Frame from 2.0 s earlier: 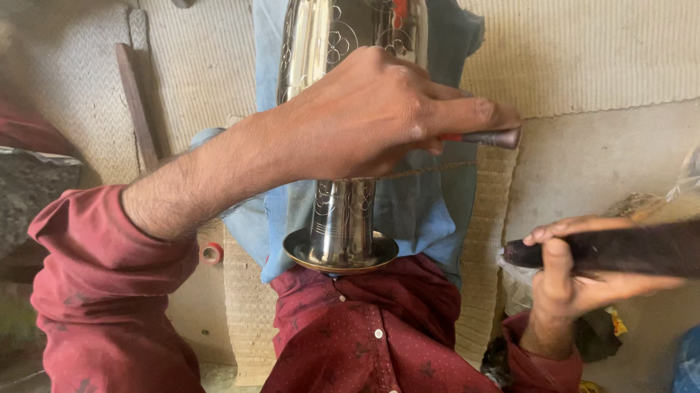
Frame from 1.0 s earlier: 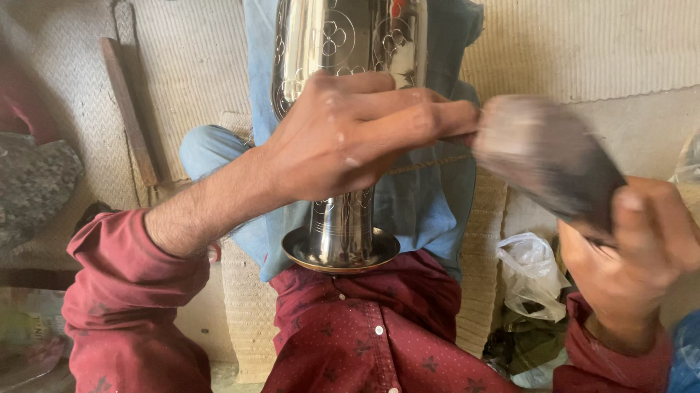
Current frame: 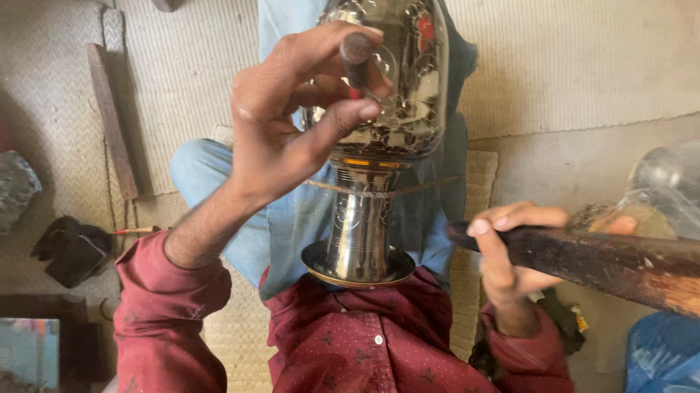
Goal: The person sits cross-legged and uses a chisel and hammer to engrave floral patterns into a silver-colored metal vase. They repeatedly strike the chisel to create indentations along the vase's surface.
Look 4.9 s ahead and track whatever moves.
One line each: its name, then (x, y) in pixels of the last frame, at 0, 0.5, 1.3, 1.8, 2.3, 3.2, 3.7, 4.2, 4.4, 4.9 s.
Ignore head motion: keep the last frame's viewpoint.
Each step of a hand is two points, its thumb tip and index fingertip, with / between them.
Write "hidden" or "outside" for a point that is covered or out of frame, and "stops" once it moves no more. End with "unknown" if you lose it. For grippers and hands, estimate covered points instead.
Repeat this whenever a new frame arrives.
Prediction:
small chisel with red band and dark handle: (357, 83) (369, 121) (407, 160) (420, 177) (442, 204) (415, 209) (409, 148) (434, 181) (423, 182) (434, 167)
dark wooden mallet stick: (591, 262) (658, 218) outside (699, 262) (617, 262) (625, 324) (651, 255) (674, 289) (642, 247) outside
left hand: (375, 106)/(365, 49) (381, 142)/(368, 90) (385, 139)/(424, 132) (388, 158)/(434, 152) (423, 189)/(469, 205) (402, 175)/(451, 207) (381, 140)/(423, 126) (407, 196)/(451, 201) (396, 194)/(460, 205) (377, 154)/(431, 149)
right hand: (488, 225)/(597, 216) (557, 220)/outside outside (619, 236)/(686, 214) (540, 212)/(572, 217) (559, 217)/(591, 240) (538, 222)/(646, 213) (588, 238)/outside (583, 231)/outside (623, 225)/outside

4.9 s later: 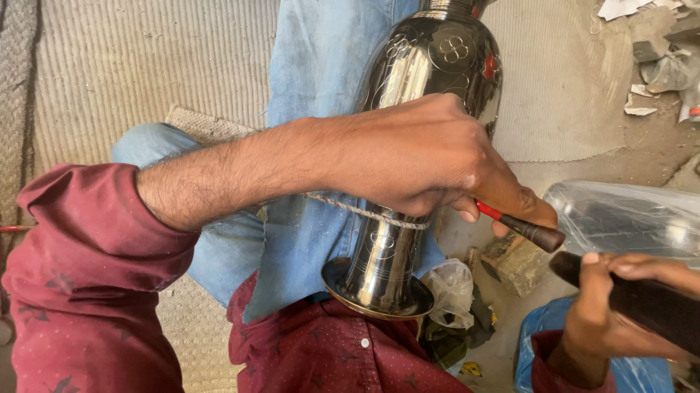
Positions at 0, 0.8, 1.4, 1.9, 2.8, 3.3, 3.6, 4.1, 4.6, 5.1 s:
small chisel with red band and dark handle: (503, 218) (453, 133) (445, 161) (463, 137) (509, 200) (519, 195) (512, 198) (498, 139) (479, 139) (438, 123)
dark wooden mallet stick: (645, 306) (635, 185) (599, 170) outside (670, 305) (649, 305) (597, 295) (674, 225) (682, 211) (582, 104)
left hand: (440, 194)/(502, 203) (464, 163)/(477, 103) (452, 178)/(455, 137) (468, 160)/(484, 97) (471, 207)/(560, 197) (492, 214)/(589, 215) (478, 202)/(578, 210) (476, 158)/(539, 107) (460, 163)/(504, 105) (453, 146)/(441, 91)
right hand: (580, 261)/(679, 273) (592, 226)/(690, 197) (671, 211)/(657, 148) (675, 183)/(693, 167) (565, 260)/(634, 237) (563, 261)/(626, 270) (551, 265)/(613, 266) (601, 222)/(635, 212) (632, 209)/(651, 209) (635, 165)/(666, 75)

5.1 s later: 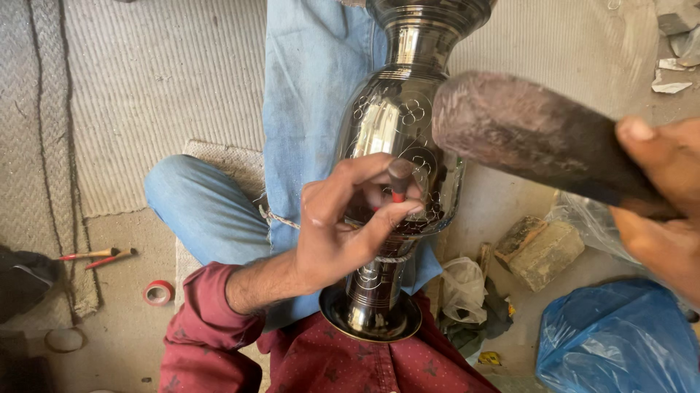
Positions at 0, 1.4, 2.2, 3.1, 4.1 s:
small chisel with red band and dark handle: (398, 190) (415, 162) (449, 189) (475, 225) (457, 187)
dark wooden mallet stick: (552, 142) (531, 111) (539, 184) (574, 239) (621, 183)
left hand: (415, 208)/(397, 165) (421, 187)/(414, 133) (441, 202)/(470, 160) (449, 237)/(523, 223) (432, 203)/(482, 157)
right hand: (609, 198)/(625, 123) (592, 149)/(546, 78) (580, 222)/(614, 153) (539, 259)/(611, 236) (560, 233)/(585, 209)

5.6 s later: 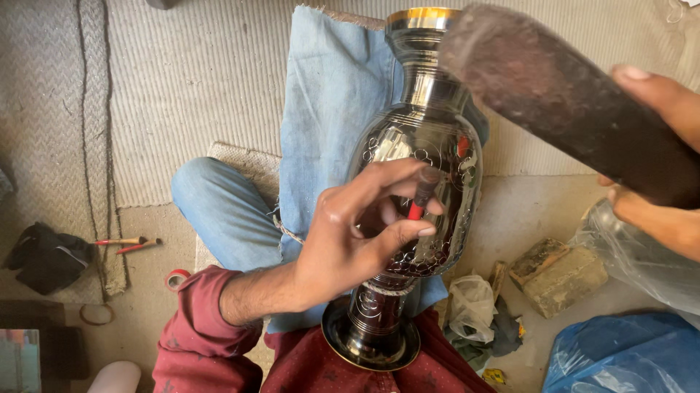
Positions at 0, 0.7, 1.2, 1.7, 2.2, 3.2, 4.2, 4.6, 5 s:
small chisel with red band and dark handle: (419, 203) (462, 231) (477, 235) (482, 297) (492, 270) (469, 207) (425, 189) (461, 202) (482, 226)
dark wooden mallet stick: (574, 109) (678, 212) (577, 249) (654, 359) (636, 307) (695, 144) (554, 126) (596, 167) (630, 200)
left hand: (425, 228)/(420, 168) (449, 258)/(493, 200) (465, 255)/(512, 224) (447, 296)/(528, 313) (460, 274)/(544, 269) (463, 231)/(492, 165) (443, 214)/(421, 163) (459, 231)/(476, 162) (471, 249)/(515, 200)
right hand: (601, 197)/(577, 121) (611, 260)/(629, 263) (575, 287)/(627, 259) (600, 320)/(621, 331) (576, 300)/(612, 297) (622, 226)/(642, 197) (645, 164)/(600, 109) (670, 191)/(676, 184) (630, 247)/(641, 230)

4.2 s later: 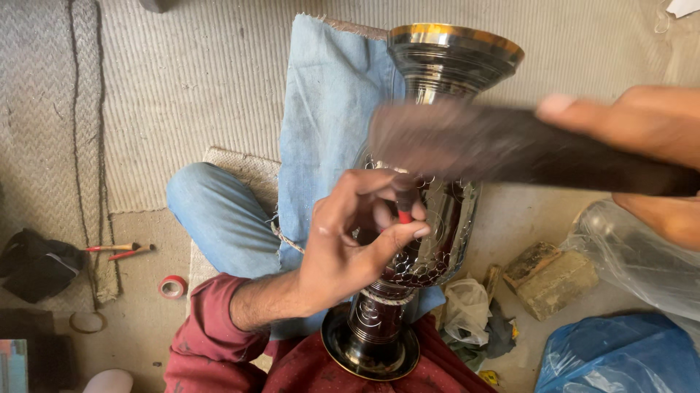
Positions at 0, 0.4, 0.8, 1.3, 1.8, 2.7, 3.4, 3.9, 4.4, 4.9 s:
small chisel with red band and dark handle: (405, 207) (437, 220) (455, 241) (464, 268) (455, 305) (454, 246) (408, 208) (401, 211) (446, 230) (457, 265)
dark wooden mallet stick: (525, 147) (564, 183) (597, 212) (572, 283) (625, 357) (646, 281) (543, 159) (527, 168) (591, 185) (574, 267)
left hand: (421, 230)/(401, 185) (436, 245)/(449, 185) (447, 261)/(483, 219) (449, 290)/(506, 257) (433, 308)/(504, 327) (447, 259)/(481, 222) (423, 234)/(414, 184) (418, 228)/(402, 183) (433, 251)/(459, 205) (442, 283)/(485, 249)
right hand: (604, 183)/(563, 135) (639, 202)/(644, 195) (597, 256)/(606, 240) (545, 294)/(590, 276) (576, 321)/(595, 330) (602, 262)/(623, 270) (590, 224)/(596, 155) (603, 189)/(603, 137) (590, 246)/(600, 192) (566, 289)/(594, 272)

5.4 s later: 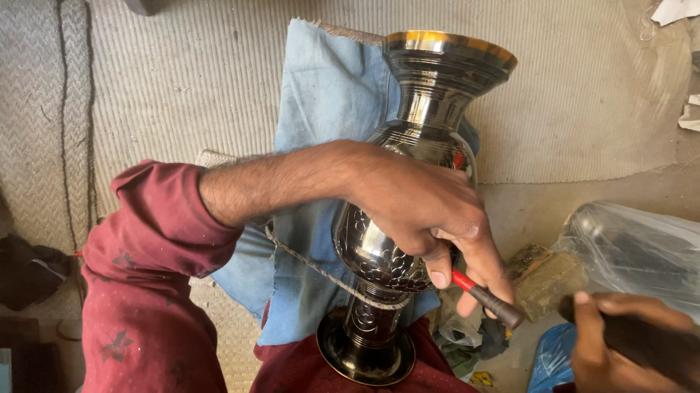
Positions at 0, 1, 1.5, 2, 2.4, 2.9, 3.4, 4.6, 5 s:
small chisel with red band and dark handle: (475, 289) (478, 202) (451, 157) (256, 170) (277, 194) (333, 160) (414, 154) (419, 175) (417, 184)
dark wooden mallet stick: (645, 344) (682, 220) (602, 124) (604, 256) (563, 263) (630, 231) outside (632, 107) (635, 112)
engraved silver metal vase: (407, 207) (407, 207) (407, 207) (419, 144) (410, 137) (418, 153) stops
left hand: (443, 297)/(529, 320) (451, 214)/(512, 176) (438, 185)/(460, 117) (275, 174)/(252, 149) (295, 201)/(270, 174) (348, 174)/(331, 139) (417, 178)/(433, 126) (428, 183)/(429, 137) (434, 194)/(435, 148)
right hand: (591, 304)/(600, 320) (599, 239)/(610, 211) (604, 185)/(623, 116) (506, 243)/(632, 214) (416, 228)/(490, 196) (510, 248)/(569, 211) (588, 248)/(671, 220) outside outside

